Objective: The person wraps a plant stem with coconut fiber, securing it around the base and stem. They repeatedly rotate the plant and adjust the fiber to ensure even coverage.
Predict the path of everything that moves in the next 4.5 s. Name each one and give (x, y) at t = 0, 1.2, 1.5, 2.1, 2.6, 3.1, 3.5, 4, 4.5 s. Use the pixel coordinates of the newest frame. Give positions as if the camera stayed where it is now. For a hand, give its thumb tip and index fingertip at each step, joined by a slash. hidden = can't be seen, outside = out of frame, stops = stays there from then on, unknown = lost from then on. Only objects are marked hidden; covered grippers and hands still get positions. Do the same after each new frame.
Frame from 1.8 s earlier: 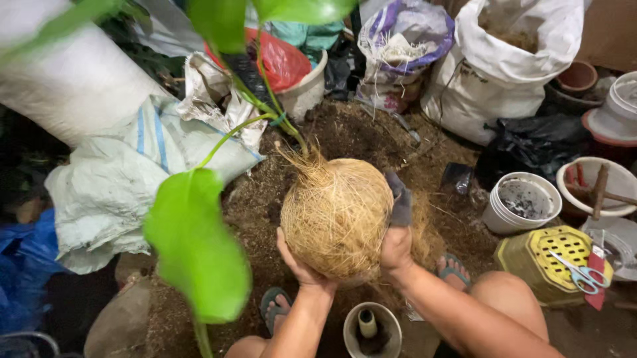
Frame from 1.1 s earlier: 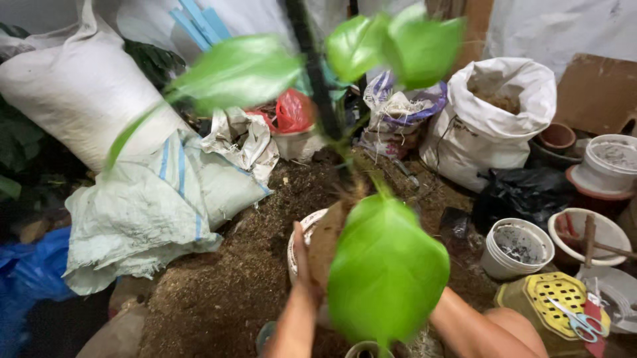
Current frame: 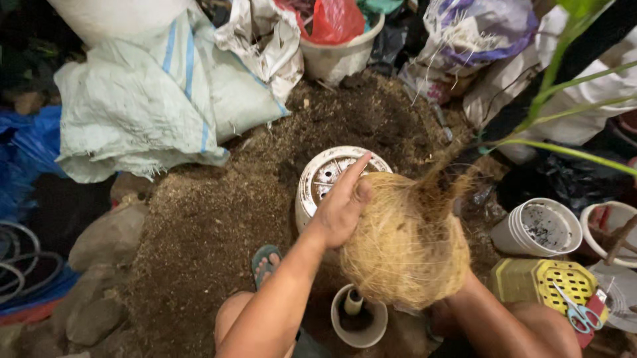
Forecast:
staked leafy plant with coconut fiber ball: (406, 237) (416, 223) (418, 218) (417, 214) (412, 216) (382, 216) (373, 215) (369, 202) (382, 200)
left hand: (370, 189)/(366, 156) (393, 260)/(360, 173) (395, 277)/(366, 179) (419, 283)/(382, 190) (410, 295)/(371, 207) (320, 180)/(359, 176) (315, 186)/(354, 176) (300, 188)/(339, 171) (314, 199)/(341, 181)
right hand: (432, 197)/(404, 190) (444, 189)/(417, 184) (445, 187)/(418, 182) (435, 188)/(411, 181) (431, 191)/(410, 184) (460, 160)/(413, 178) (445, 184)/(419, 171) (475, 199)/(427, 176) (460, 191)/(406, 173)

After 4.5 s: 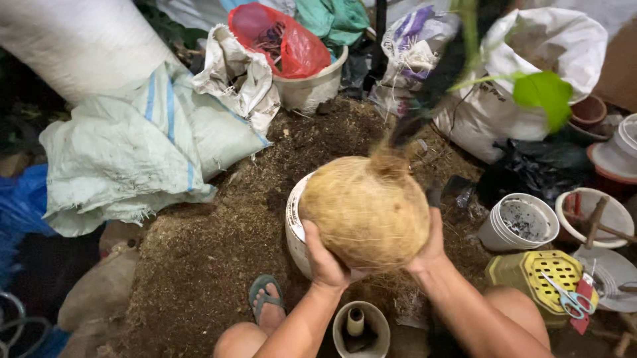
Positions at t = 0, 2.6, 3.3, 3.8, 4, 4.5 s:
staked leafy plant with coconut fiber ball: (365, 211) hidden (322, 205) (344, 201) (342, 219) (345, 234)
right hand: (433, 190)/(383, 182) (291, 228)/(270, 252) (388, 160)/(345, 169) (430, 165)/(390, 153) (412, 187)/(382, 164) (390, 174)/(367, 172)

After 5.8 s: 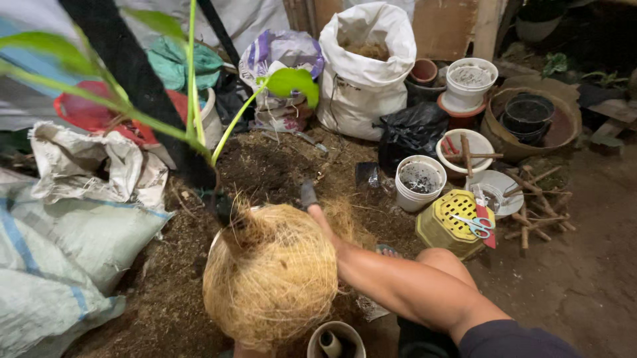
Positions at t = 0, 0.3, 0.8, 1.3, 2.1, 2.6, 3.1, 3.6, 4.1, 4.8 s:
staked leafy plant with coconut fiber ball: (271, 272) (261, 258) (282, 253) (287, 258) (278, 260) (270, 266) (255, 262) (242, 263) (247, 263) (244, 247)
left hand: (222, 281)/(266, 251) (205, 276)/(250, 241) (188, 281)/(232, 244) (195, 268)/(205, 242) (206, 275)/(241, 245) (206, 272)/(239, 242) (187, 285)/(226, 246) (185, 288)/(215, 249) (180, 298)/(209, 255) (187, 305)/(212, 256)
right hand: (304, 195)/(265, 214) (328, 179)/(281, 201) (308, 191)/(273, 209) (297, 210)/(278, 221) (312, 176)/(286, 213) (276, 249)/(271, 199) (276, 274)/(275, 204) (267, 298)/(266, 204) (284, 315)/(284, 208) (312, 207)/(267, 214)

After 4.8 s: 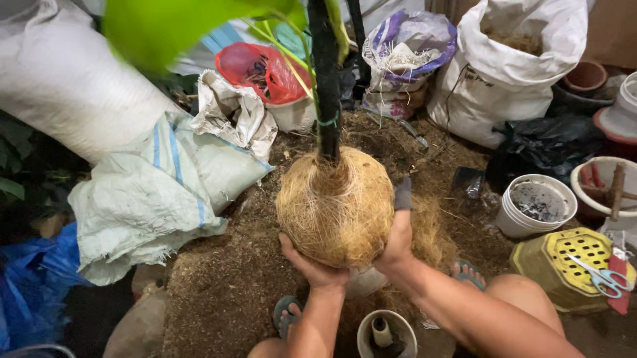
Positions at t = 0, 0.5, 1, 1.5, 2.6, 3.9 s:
staked leafy plant with coconut fiber ball: (334, 206) (373, 212) (379, 226) (372, 221) (353, 220) (376, 218)
left hand: (280, 238)/(305, 208) (268, 199)/(284, 179) (283, 202)/(316, 179) (286, 216)/(330, 192) unknown
right hand: (407, 185)/(361, 183) (420, 183)/(378, 185) (415, 183)/(378, 189) (407, 177)/(371, 187) (427, 164)/(387, 182) (403, 170)/(369, 184)

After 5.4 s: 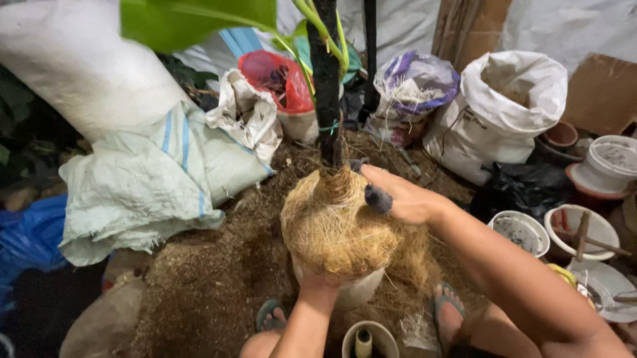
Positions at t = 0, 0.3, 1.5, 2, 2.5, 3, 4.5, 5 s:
staked leafy plant with coconut fiber ball: (340, 221) (341, 216) (351, 222) (373, 222) (370, 228) (348, 234) (360, 231) (356, 226)
left hand: (301, 221)/(334, 205) (300, 220)/(330, 204) (317, 215)/(350, 203) (302, 213)/(328, 209) (289, 206)/(319, 198) (298, 225)/(338, 214) (290, 196)/(334, 195) (294, 218)/(329, 202)
right hand: (369, 197)/(361, 166) (403, 155)/(389, 155) (411, 163)/(370, 168) (429, 186)/(387, 188) (424, 193)/(379, 193) (429, 198)/(386, 187) (417, 205)/(380, 204) (448, 197)/(400, 179)

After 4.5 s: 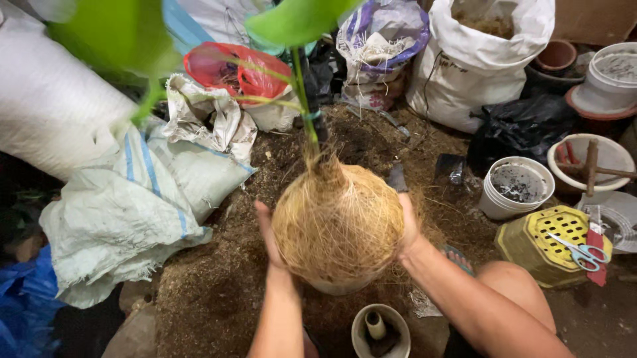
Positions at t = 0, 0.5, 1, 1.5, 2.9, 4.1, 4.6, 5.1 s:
staked leafy plant with coconut fiber ball: (337, 222) (328, 221) (316, 220) (322, 220) (293, 217) (300, 210) (326, 203) (325, 219)
left hand: (253, 204)/(305, 189) (265, 225)/(300, 198) (263, 221)/(301, 196) (273, 220)/(308, 197) (258, 219)/(286, 192) (246, 243)/(270, 206) (251, 199)/(295, 183) (265, 204)/(302, 191)
right hand: (392, 182)/(355, 188) (411, 178)/(365, 161) (380, 206)/(348, 171) (390, 185)/(367, 166) (370, 221)/(371, 188) (361, 211)/(364, 165) (385, 167)/(348, 171) (366, 169)/(339, 172)

